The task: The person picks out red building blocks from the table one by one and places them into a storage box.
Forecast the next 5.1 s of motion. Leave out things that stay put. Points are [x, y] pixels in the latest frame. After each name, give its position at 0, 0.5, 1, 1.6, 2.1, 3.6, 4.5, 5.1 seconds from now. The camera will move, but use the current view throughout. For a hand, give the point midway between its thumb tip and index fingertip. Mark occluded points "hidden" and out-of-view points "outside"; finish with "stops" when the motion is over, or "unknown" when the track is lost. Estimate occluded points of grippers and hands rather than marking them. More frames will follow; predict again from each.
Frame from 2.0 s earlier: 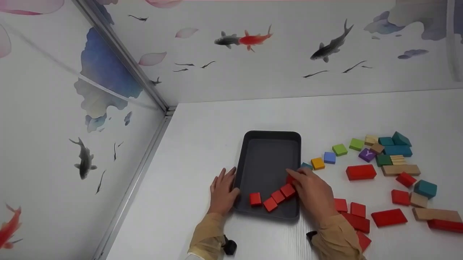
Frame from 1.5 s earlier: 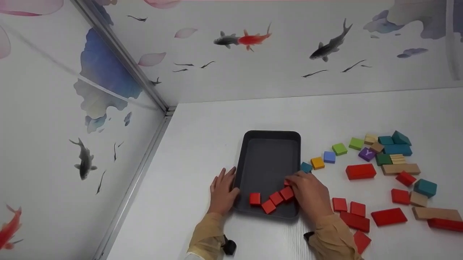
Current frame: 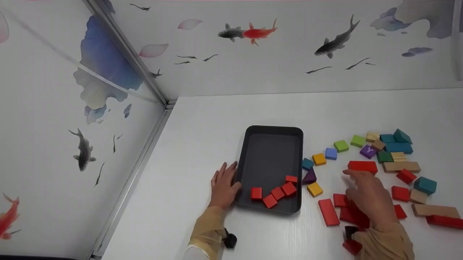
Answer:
red cube block: [400, 194] [400, 194] [397, 194] [394, 193] [387, 190] [322, 172] [292, 179] [289, 177]
right hand: [345, 184] [346, 192] [379, 177] [389, 188] [383, 187] [320, 171] [291, 180] [288, 179]

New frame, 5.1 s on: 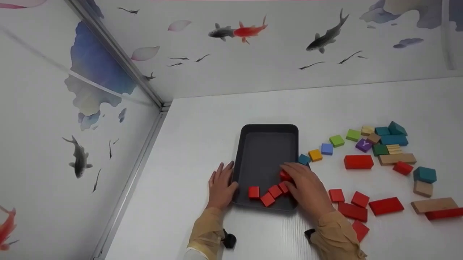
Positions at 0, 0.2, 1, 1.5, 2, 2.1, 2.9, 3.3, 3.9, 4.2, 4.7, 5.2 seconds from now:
red cube block: [336, 196] [336, 196] [336, 196] [335, 195] [333, 197] [333, 196] [334, 196] [333, 192] [302, 188] [289, 195] [283, 200] [283, 203]
right hand: [285, 177] [284, 177] [327, 167] [330, 185] [328, 195] [331, 193] [331, 196] [331, 192] [302, 189] [288, 197] [284, 204] [283, 206]

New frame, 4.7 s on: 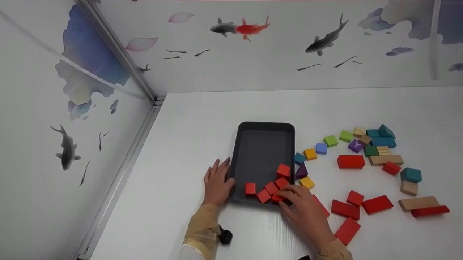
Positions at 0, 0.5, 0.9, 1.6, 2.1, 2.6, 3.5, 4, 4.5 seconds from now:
red rectangular block: [321, 207] [321, 207] [317, 205] [312, 202] [310, 201] [312, 202] [269, 165] [246, 166] [250, 175]
right hand: [280, 200] [279, 203] [292, 192] [309, 198] [307, 196] [312, 201] [271, 164] [251, 165] [254, 174]

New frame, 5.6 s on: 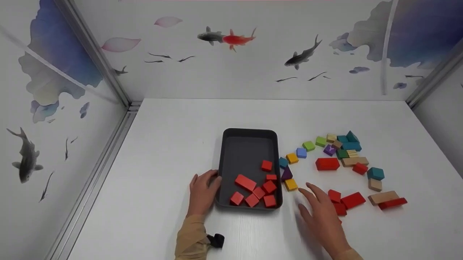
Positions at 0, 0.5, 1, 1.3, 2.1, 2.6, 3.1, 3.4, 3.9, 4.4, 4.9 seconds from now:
red rectangular block: hidden hidden [332, 229] [329, 223] [322, 217] [314, 204] [290, 197] [272, 196] [276, 176] [268, 169] [262, 173]
right hand: [300, 199] [320, 217] [328, 229] [328, 226] [327, 226] [320, 207] [296, 196] [280, 196] [280, 179] [273, 171] [272, 175]

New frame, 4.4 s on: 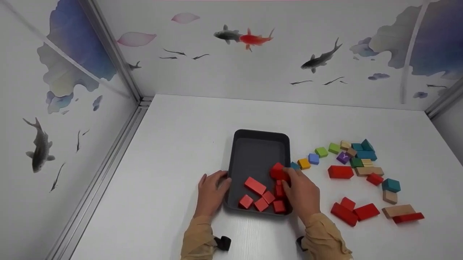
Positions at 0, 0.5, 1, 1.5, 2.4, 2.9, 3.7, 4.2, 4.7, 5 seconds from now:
red rectangular block: [344, 214] [344, 214] [344, 214] [344, 214] hidden hidden hidden [330, 218] [333, 204] [325, 199]
right hand: [284, 176] [283, 180] [282, 182] [283, 184] [325, 205] [319, 215] [325, 217] [327, 213] [330, 199] [324, 196]

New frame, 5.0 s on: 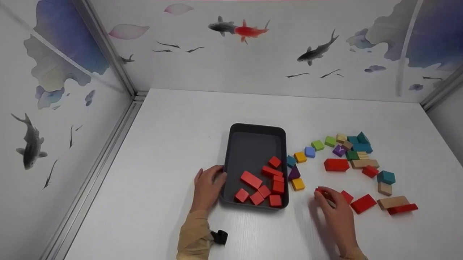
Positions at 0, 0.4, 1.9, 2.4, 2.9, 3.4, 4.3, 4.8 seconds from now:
red rectangular block: [320, 191] [299, 186] [277, 162] [274, 162] [273, 162] [273, 162] [278, 163] [278, 163]
right hand: [320, 189] [298, 180] [276, 161] [273, 160] [271, 163] [272, 161] [293, 168] [313, 188]

